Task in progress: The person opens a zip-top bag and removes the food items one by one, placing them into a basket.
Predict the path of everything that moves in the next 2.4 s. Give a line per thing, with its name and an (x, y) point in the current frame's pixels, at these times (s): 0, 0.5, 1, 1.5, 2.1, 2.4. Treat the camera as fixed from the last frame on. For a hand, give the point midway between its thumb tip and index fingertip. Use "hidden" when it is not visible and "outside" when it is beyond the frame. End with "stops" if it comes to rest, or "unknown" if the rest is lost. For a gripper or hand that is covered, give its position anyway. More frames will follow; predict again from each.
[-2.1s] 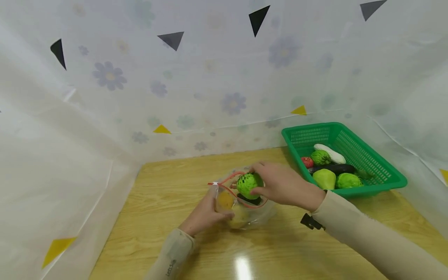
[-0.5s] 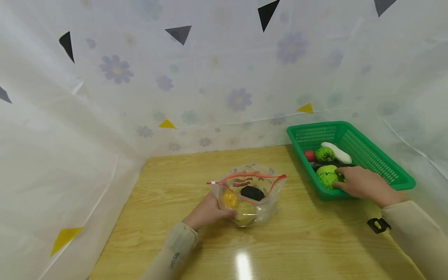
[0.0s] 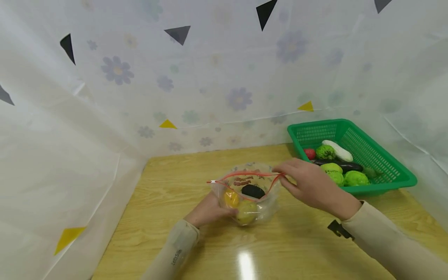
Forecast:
dark avocado: (253, 191) (253, 191) (252, 194) (255, 194) (254, 190) (263, 178)
right hand: (278, 176) (251, 198) (249, 192) (256, 195) (253, 190) (265, 180)

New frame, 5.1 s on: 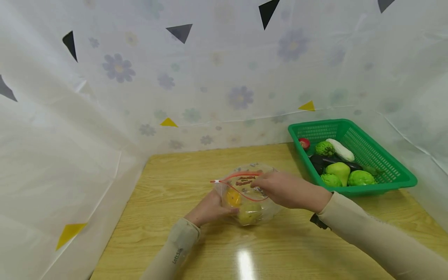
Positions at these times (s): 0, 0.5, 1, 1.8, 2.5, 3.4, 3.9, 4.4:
yellow potato: (250, 213) (250, 213) (250, 213) (248, 207) (252, 177) (319, 156) (324, 160) (321, 161)
right hand: (258, 191) (254, 199) (252, 206) (253, 207) (257, 179) (322, 156) (331, 164) (329, 169)

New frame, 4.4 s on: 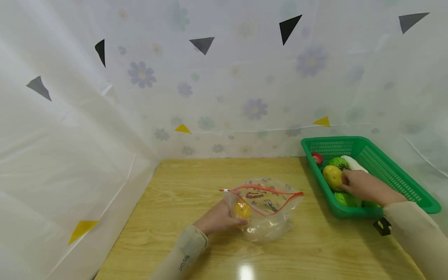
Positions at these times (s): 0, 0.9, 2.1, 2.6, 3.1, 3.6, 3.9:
small yellow-orange pumpkin: (243, 210) (243, 210) (243, 210) (243, 213) (254, 206) (276, 194) (308, 177)
right hand: (343, 187) (275, 199) (248, 212) (247, 213) (255, 206) (277, 195) (309, 178)

